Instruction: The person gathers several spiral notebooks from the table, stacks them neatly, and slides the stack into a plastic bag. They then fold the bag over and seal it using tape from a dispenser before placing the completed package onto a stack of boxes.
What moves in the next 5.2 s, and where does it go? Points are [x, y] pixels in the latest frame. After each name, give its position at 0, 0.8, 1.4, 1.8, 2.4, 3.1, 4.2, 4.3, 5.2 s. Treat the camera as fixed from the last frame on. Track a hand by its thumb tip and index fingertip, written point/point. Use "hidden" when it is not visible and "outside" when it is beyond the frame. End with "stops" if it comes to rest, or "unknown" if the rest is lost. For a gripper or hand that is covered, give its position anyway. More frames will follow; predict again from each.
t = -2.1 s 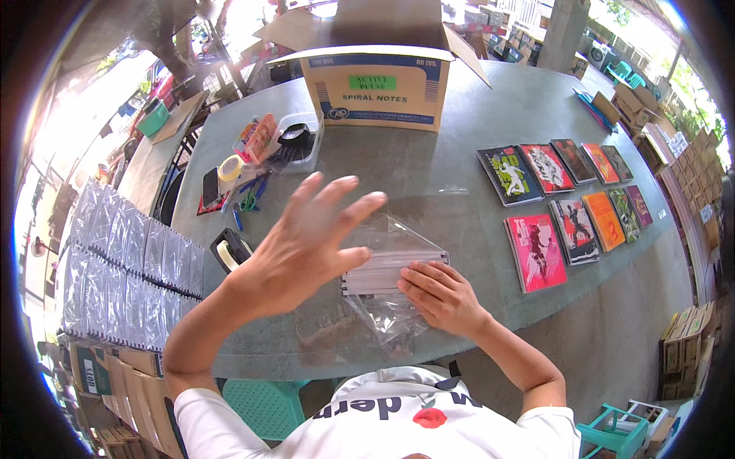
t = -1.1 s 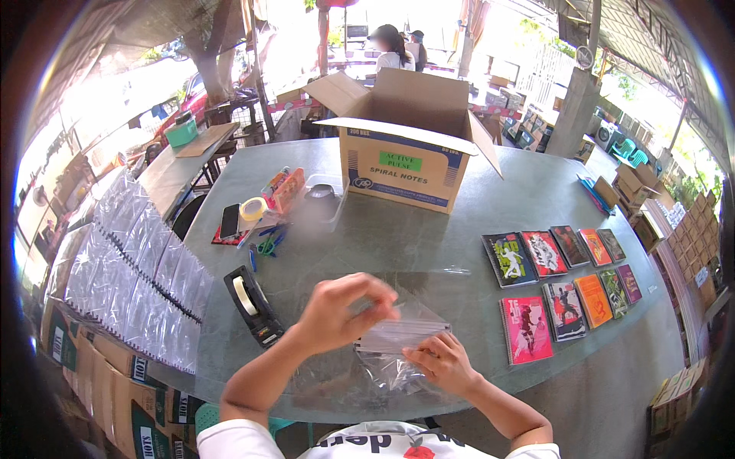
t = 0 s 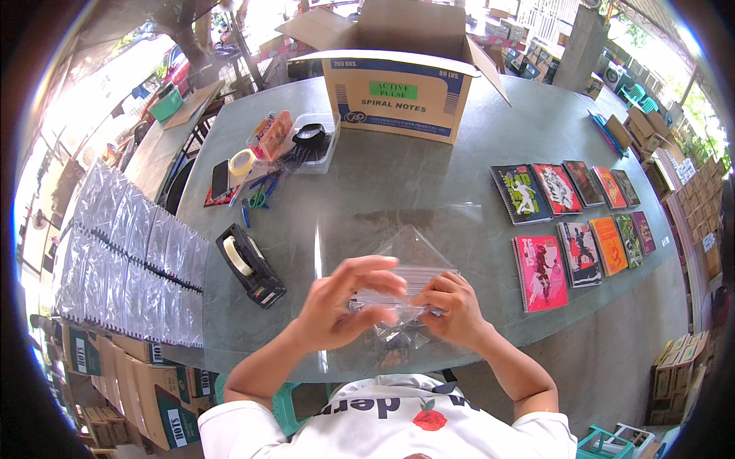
left hand: [394, 318]/[390, 268] [365, 330]/[377, 307] [388, 289]/[387, 264] [385, 297]/[390, 280] [382, 319]/[395, 301] [248, 272]/[254, 278] [468, 335]/[466, 334] [475, 331]/[476, 330] [390, 366]/[382, 360]
right hand: [414, 316]/[415, 304] [415, 317]/[409, 308] [419, 287]/[420, 267] [432, 305]/[421, 274] [428, 320]/[420, 300] [420, 308]/[389, 284] [381, 309]/[348, 269] [380, 310]/[346, 266] [497, 284]/[485, 258]

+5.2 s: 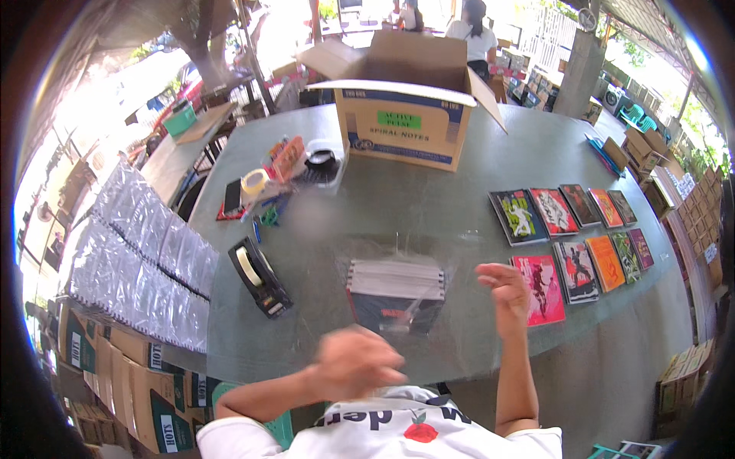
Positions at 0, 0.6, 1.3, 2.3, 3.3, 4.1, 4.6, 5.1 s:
plastic-wrapped notebook bundle: [395, 289] [403, 297] [394, 303] [390, 304] [390, 303] [382, 302] [381, 295] [385, 321]
left hand: [390, 366]/[382, 361] [374, 319]/[386, 291] [384, 301]/[378, 300] [388, 337]/[363, 279] [385, 333]/[389, 324] [253, 286]/[261, 300] [325, 322]/[332, 328] [344, 346]/[348, 355]
right hand: [490, 292]/[479, 270] [409, 322]/[423, 273] [419, 331]/[402, 305] [399, 325]/[399, 313] [429, 311]/[411, 288] [412, 317]/[379, 302] [411, 305]/[380, 289] [392, 313]/[372, 280]

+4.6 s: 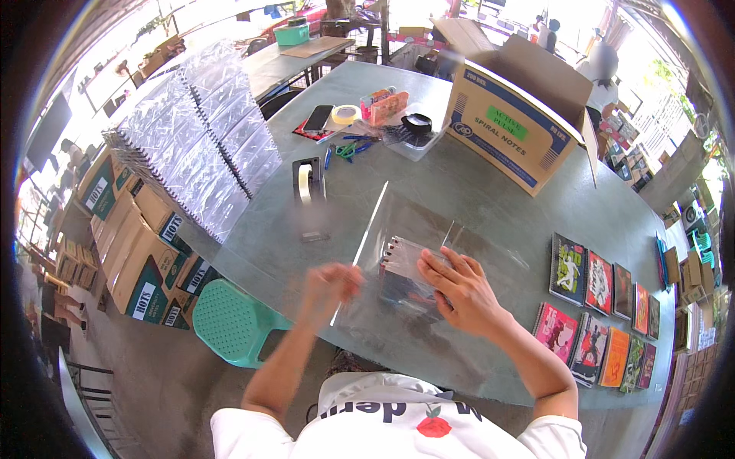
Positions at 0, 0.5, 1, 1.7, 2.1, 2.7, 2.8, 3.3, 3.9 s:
plastic-wrapped notebook bundle: [420, 271] [411, 297] [379, 249] [191, 44] [207, 28] hidden hidden hidden hidden
green-handled scissors: [347, 150] [347, 150] [347, 150] [347, 150] hidden hidden hidden [371, 204] [370, 208]
left hand: [353, 270]/[356, 279] [357, 301]/[355, 312] [335, 240]/[333, 197] [163, 32]/[170, 42] [317, 175]/[314, 164] [345, 150]/[341, 149] [346, 154]/[343, 150] [402, 206]/[398, 193] [544, 271]/[532, 257]
right hand: [442, 295]/[423, 264] [421, 293]/[420, 253] [483, 287]/[445, 278] [476, 316]/[497, 306] [468, 327]/[492, 313] [500, 413]/[517, 417] [492, 433]/[507, 434] [503, 436]/[513, 430] [539, 453]/[534, 452]

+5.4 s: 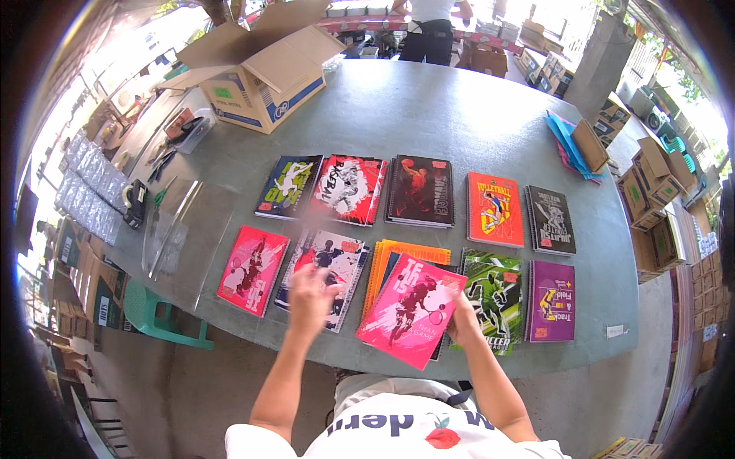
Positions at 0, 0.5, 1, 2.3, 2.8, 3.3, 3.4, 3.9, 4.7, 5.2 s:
navy, white and red notebook: [325, 275] [350, 281] [482, 299] hidden hidden hidden hidden hidden hidden hidden
red and white baseball notebook: [348, 188] [348, 188] [324, 191] [475, 270] [491, 317] [494, 330] [495, 332] [497, 344] [519, 345] [521, 338]
orange gymnastics notebook: [396, 258] [396, 258] [396, 258] [517, 301] [541, 336] [568, 344] hidden hidden hidden hidden
black basketball notebook: [420, 190] [420, 190] [420, 190] [420, 190] [492, 184] [514, 339] [501, 367] [498, 392] hidden hidden
orange-red volleyball notebook: [495, 209] [495, 209] [495, 209] [495, 209] [495, 209] [495, 209] [495, 209] [562, 249] [495, 400] [470, 418]
green soccer notebook: [491, 298] [491, 298] [491, 298] [491, 298] [491, 298] [491, 298] [491, 298] [491, 298] [502, 290] [516, 380]
left hand: [334, 291]/[316, 266] [315, 267]/[322, 259] [322, 199]/[298, 184] [467, 294]/[468, 263] [463, 193]/[471, 191] [508, 376]/[524, 368] [514, 329]/[528, 320] [526, 249]/[539, 246] [497, 256]/[496, 243] [537, 239]/[537, 227]
right hand: [453, 286]/[438, 282] [450, 274]/[441, 275] [498, 306]/[495, 294] [512, 309]/[513, 296] [527, 356]/[523, 343] [551, 357]/[529, 345] [530, 361]/[522, 350] [532, 395]/[519, 383] [528, 400]/[524, 391] [515, 410]/[522, 397]

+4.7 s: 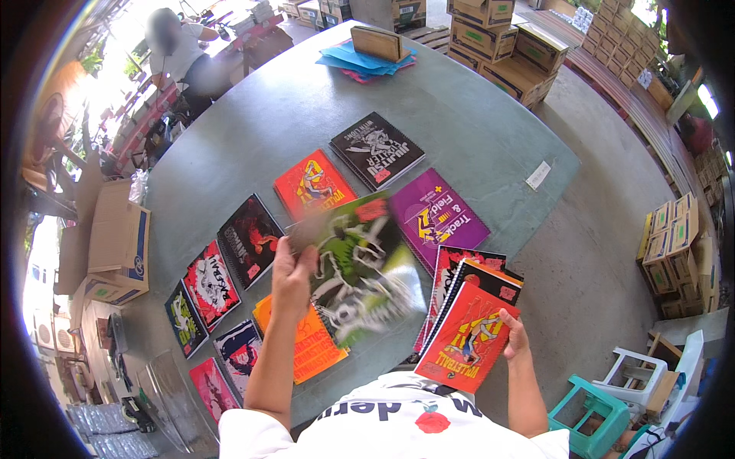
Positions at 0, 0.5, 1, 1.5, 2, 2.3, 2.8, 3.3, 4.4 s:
orange-red volleyball notebook: [469, 336] [452, 374] hidden hidden hidden hidden hidden hidden hidden
green soccer notebook: [358, 270] [469, 306] [489, 287] hidden hidden hidden hidden hidden hidden
black jiujitsu notebook: [377, 150] [369, 148] [466, 348] [470, 309] hidden hidden hidden hidden hidden
purple track and field notebook: [439, 218] [439, 218] [420, 210] [437, 163] [265, 413] [226, 422] [167, 434] [139, 401] hidden
stack of spiral notebooks: hidden hidden hidden hidden [264, 424] [211, 427] [166, 443] [146, 418] [148, 415]
left hand: [323, 251]/[316, 238] [378, 175]/[371, 165] [439, 254]/[463, 225] [405, 170]/[396, 164] [243, 431]/[206, 396] outside/[172, 455] [171, 456]/[153, 448] [151, 435]/[137, 412] [160, 426]/[141, 410]
right hand: [502, 312]/[494, 303] [492, 334]/[493, 313] [491, 336]/[487, 316] [451, 309]/[442, 284] [275, 405]/[274, 391] [216, 427]/[215, 429] [172, 438]/[166, 422] [153, 432]/[150, 402] [151, 434]/[151, 402]

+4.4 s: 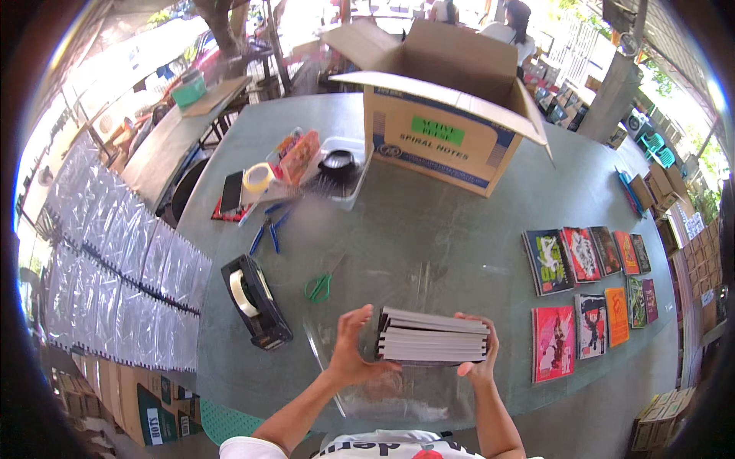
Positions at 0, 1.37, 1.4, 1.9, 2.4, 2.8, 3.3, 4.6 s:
clear plastic sheet: [402, 339] [402, 339] [402, 339] [402, 339] [402, 339] [402, 339] [411, 338] [482, 333]
stack of spiral notebooks: [433, 337] [413, 347] [409, 349] [413, 356] [410, 335] [412, 334] [410, 328] [417, 335]
left hand: [398, 361]/[373, 317] [383, 377]/[382, 347] [378, 377]/[379, 349] [375, 376]/[378, 353] [392, 386]/[385, 366] [395, 383]/[386, 364] [386, 373]/[376, 359] [477, 367]/[470, 371]
right hand: [456, 375]/[468, 319] [423, 384]/[450, 340] [419, 385]/[448, 340] [419, 380]/[429, 354] [427, 353]/[439, 367] [432, 347]/[450, 370] [457, 341]/[458, 351] [515, 333]/[514, 335]

